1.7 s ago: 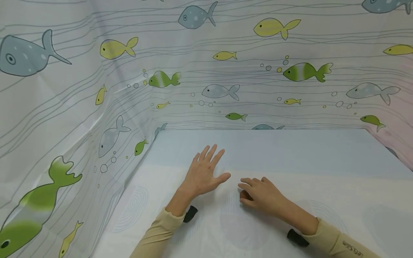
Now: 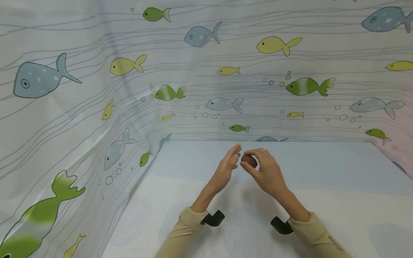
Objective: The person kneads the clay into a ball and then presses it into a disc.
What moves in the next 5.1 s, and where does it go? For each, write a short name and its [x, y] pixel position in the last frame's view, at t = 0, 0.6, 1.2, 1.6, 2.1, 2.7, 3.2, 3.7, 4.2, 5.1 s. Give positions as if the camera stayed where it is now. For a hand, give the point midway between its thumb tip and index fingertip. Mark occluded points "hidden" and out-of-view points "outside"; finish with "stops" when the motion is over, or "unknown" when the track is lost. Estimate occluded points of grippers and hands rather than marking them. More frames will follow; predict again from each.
brown lump of clay: [249, 161] [236, 172] [242, 172] [248, 171] [256, 168] [241, 170] [237, 169] [245, 166] [254, 169] [246, 167]
left hand: [235, 150] [226, 145] [236, 151] [242, 153] [245, 158] [233, 149] [221, 140] [237, 146] [246, 152] [233, 143]
right hand: [240, 160] [229, 165] [246, 149] [256, 145] [265, 137] [246, 151] [242, 158] [246, 146] [261, 139] [250, 147]

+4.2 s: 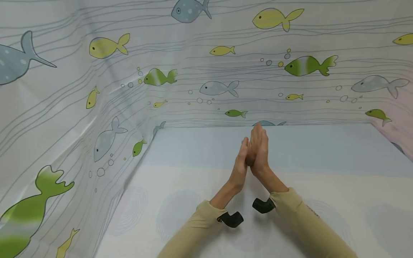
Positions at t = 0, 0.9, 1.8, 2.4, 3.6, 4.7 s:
brown lump of clay: [250, 158] [242, 157] [239, 156] [248, 161] [234, 158] [249, 159]
left hand: [242, 141] [228, 131] [227, 134] [237, 139] [213, 121] [240, 139]
right hand: [258, 127] [246, 136] [247, 135] [254, 132] [243, 148] [255, 130]

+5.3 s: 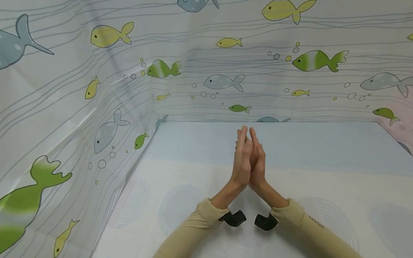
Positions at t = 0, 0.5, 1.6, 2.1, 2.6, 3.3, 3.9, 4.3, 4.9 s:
brown lump of clay: [252, 158] [249, 156] hidden [263, 152] [256, 155] [242, 152] [257, 155] [260, 151] [246, 152]
left hand: [244, 134] [236, 125] [252, 134] [260, 141] [246, 130] [227, 116] [248, 136] [253, 139] [234, 121]
right hand: [252, 134] [252, 138] [264, 127] [276, 115] [257, 128] [249, 137] [263, 123] [269, 116] [249, 137]

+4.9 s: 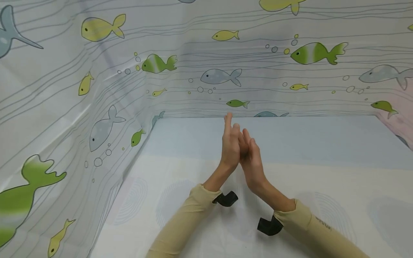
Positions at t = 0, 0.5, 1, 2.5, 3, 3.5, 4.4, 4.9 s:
brown lump of clay: [243, 148] [240, 151] [253, 153] [238, 148] [244, 151] [260, 150] [244, 150] [244, 153]
left hand: [230, 117] [225, 119] [244, 135] [221, 111] [233, 125] [255, 138] [231, 120] [232, 129]
right hand: [246, 134] [242, 136] [259, 122] [243, 136] [246, 131] [266, 122] [247, 138] [250, 132]

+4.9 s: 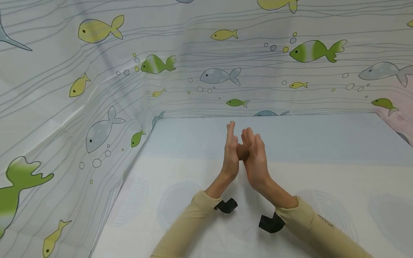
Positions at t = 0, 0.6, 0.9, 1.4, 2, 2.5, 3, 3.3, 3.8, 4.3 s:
brown lump of clay: [243, 152] [254, 151] [255, 150] [245, 146] [250, 152] [256, 151] [253, 151] [248, 149] [250, 149] [259, 148]
left hand: [231, 128] [244, 135] [247, 130] [233, 115] [240, 128] [249, 135] [244, 126] [234, 118] [235, 121] [253, 134]
right hand: [249, 131] [261, 121] [260, 123] [249, 131] [254, 125] [267, 116] [255, 126] [253, 130] [261, 124] [269, 115]

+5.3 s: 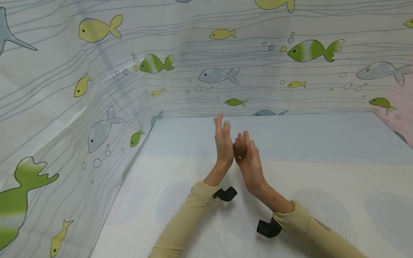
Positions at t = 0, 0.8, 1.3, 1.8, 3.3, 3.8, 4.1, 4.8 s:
brown lump of clay: [239, 149] [250, 152] [255, 150] [244, 152] [254, 153] [256, 151] [249, 152] [237, 150]
left hand: [222, 117] [240, 133] [249, 136] [235, 121] [245, 136] [246, 132] [238, 126] [221, 123]
right hand: [242, 136] [255, 124] [263, 122] [243, 137] [263, 121] [263, 122] [252, 128] [247, 131]

